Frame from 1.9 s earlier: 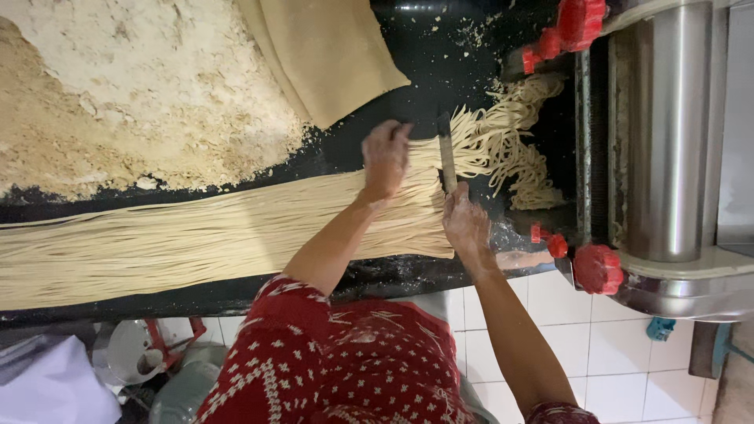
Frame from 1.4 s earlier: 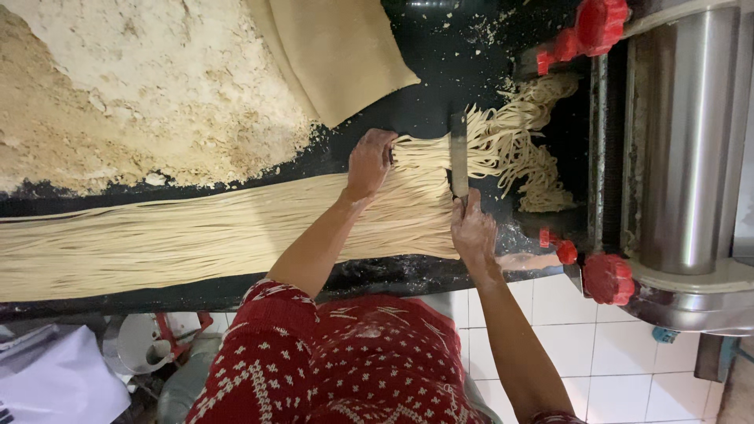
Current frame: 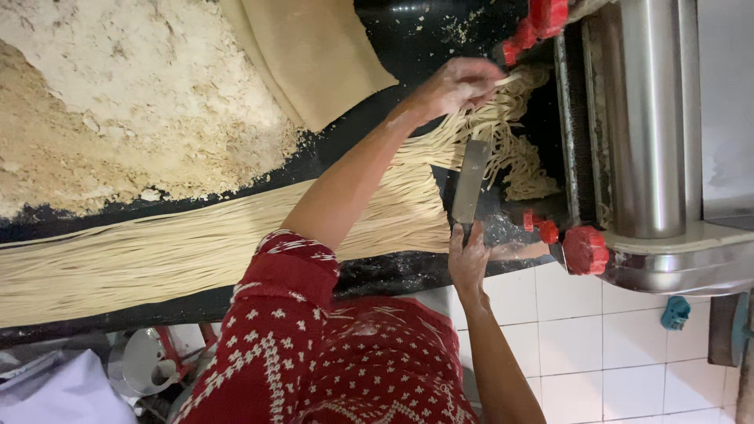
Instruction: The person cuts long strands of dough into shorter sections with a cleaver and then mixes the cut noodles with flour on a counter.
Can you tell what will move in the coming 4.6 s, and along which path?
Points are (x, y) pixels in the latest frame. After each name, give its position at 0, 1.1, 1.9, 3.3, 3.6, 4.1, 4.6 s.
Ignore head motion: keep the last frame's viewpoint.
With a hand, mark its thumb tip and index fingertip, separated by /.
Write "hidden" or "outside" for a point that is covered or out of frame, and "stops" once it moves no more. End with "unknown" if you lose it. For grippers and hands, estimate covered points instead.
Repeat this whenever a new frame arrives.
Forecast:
long steel knife: (469, 191) (442, 156) (437, 158) (427, 191) (393, 203) (389, 202) (388, 193)
left hand: (495, 85)/(502, 87) (382, 133)/(384, 136) (412, 138)/(420, 131) (372, 180)/(369, 158) (375, 187)/(375, 167) stops
right hand: (458, 229)/(470, 219) (442, 194)/(449, 186) (440, 193)/(447, 182) (427, 231)/(432, 218) (395, 240)/(404, 226) (390, 237)/(399, 225) (391, 230)/(402, 216)

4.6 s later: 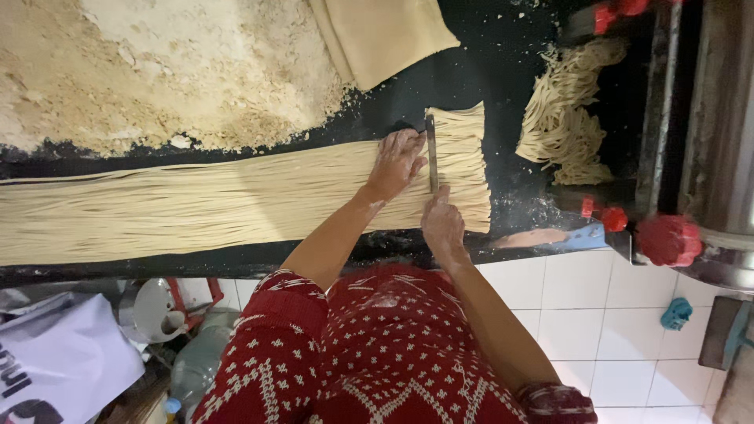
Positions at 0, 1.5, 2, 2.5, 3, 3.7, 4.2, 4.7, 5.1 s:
long steel knife: (432, 165) (434, 196) (436, 235) (495, 228) (497, 221) (488, 213) (495, 200) (490, 217) (508, 190)
left hand: (426, 161)/(426, 138) (429, 226)/(430, 199) (418, 208)/(428, 184) (485, 240)/(492, 204) (490, 218)/(490, 185) (487, 217)/(490, 187) (479, 216)/(491, 187) stops
right hand: (432, 203)/(444, 191) (434, 238)/(445, 223) (437, 274)/(442, 264) (484, 266)/(495, 256) (487, 259)/(494, 254) (481, 249)/(490, 246) (490, 240)/(489, 235) (485, 259)/(482, 262) (498, 224)/(512, 213)

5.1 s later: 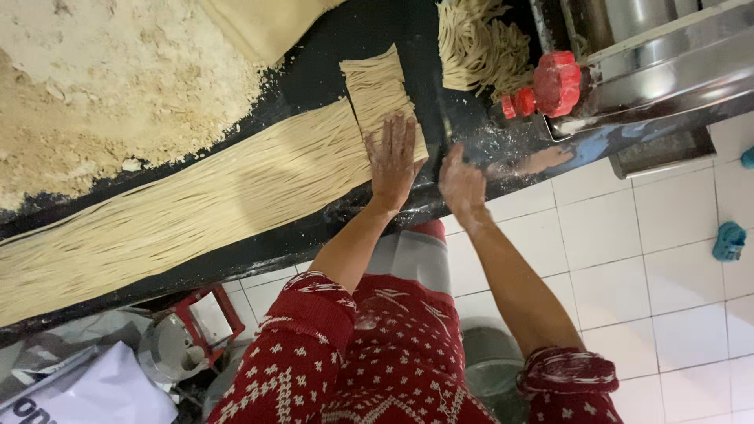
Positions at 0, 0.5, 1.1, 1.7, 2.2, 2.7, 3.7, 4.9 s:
long steel knife: (445, 124) (450, 124) (319, 141) (324, 140) (317, 126) (328, 151) (351, 223) (276, 154)
left hand: (425, 155)/(412, 119) (329, 134)/(322, 131) (309, 133)/(306, 116) (306, 138)/(300, 117) (310, 138)/(304, 117) (315, 145)/(310, 127) (318, 188)/(290, 157) (263, 154)/(257, 137)
right hand: (446, 162)/(459, 148) (447, 166)/(460, 155) (326, 183)/(332, 165) (333, 179)/(347, 161) (323, 164)/(337, 153) (334, 195)/(347, 174) (353, 260)/(367, 249) (283, 194)/(297, 184)

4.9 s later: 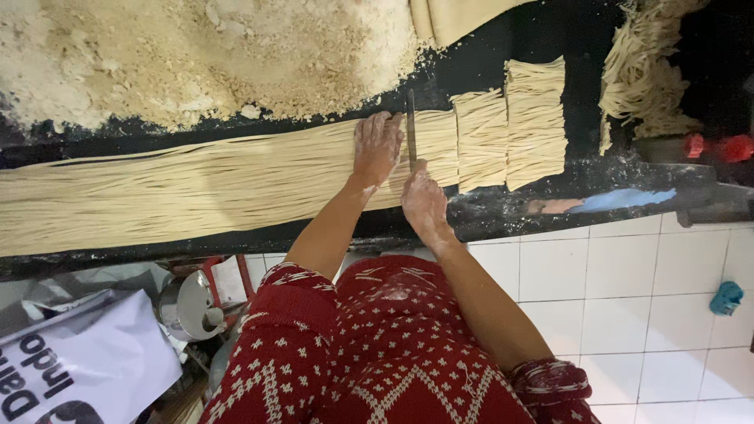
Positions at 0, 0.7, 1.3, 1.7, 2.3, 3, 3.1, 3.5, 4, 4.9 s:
long steel knife: (411, 137) (409, 119) (410, 154) (413, 190) (416, 254) (357, 157) (359, 157) (360, 153) (362, 141) (365, 195)
left hand: (402, 134)/(400, 115) (401, 136)/(399, 115) (395, 146)/(392, 122) (406, 213)/(391, 178) (396, 195)/(382, 160) (345, 143)/(345, 125) (347, 144)/(346, 126) (346, 144)/(347, 127) (342, 143)/(340, 122) (351, 208)/(338, 172)
right hand: (411, 178)/(420, 170) (404, 162)/(417, 153) (404, 203)/(419, 180) (411, 229)/(420, 219) (415, 290)/(423, 286) (355, 198)/(366, 188) (357, 199)/(369, 185) (357, 195)/(375, 175) (361, 180)/(377, 161) (362, 229)/(371, 228)

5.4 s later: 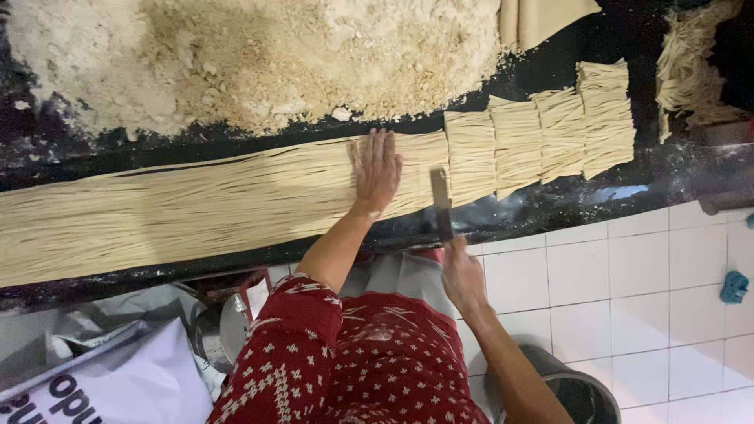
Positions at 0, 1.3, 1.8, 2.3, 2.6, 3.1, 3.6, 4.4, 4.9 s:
long steel knife: (442, 212) (406, 157) (408, 180) (407, 205) (412, 245) (372, 212) (357, 174) (359, 161) (360, 187)
left hand: (399, 158)/(391, 133) (395, 158)/(392, 137) (394, 186)/(394, 158) (403, 218)/(395, 186) (400, 211)/(392, 178) (342, 174)/(333, 148) (345, 167)/(342, 145) (349, 166)/(347, 142) (348, 169)/(344, 151)
right hand: (451, 255)/(446, 247) (408, 190)/(421, 174) (410, 218)/(424, 202) (408, 244)/(418, 234) (411, 280)/(420, 271) (373, 252)/(381, 244) (356, 210)/(368, 199) (361, 195)/(374, 181) (358, 225)/(374, 212)

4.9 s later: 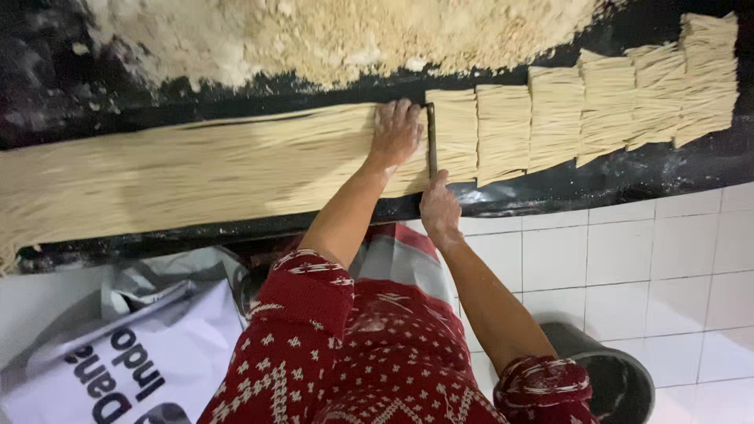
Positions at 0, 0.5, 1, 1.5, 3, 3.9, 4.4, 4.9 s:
long steel knife: (432, 147) (433, 183) (438, 226) (392, 142) (384, 154) (383, 188) (386, 226) (320, 145)
left hand: (421, 127)/(417, 108) (429, 205)/(427, 163) (429, 177)/(425, 147) (368, 118)/(365, 96) (370, 130)/(370, 118) (367, 194)/(369, 169) (350, 181)/(339, 144) (315, 141)/(312, 119)
right hand: (429, 187)/(443, 174) (432, 220)/(439, 217) (440, 265)/(448, 255) (395, 183)/(401, 176) (382, 200)/(395, 184) (382, 227)/(391, 217) (383, 262)/(393, 257) (321, 184)/(336, 172)

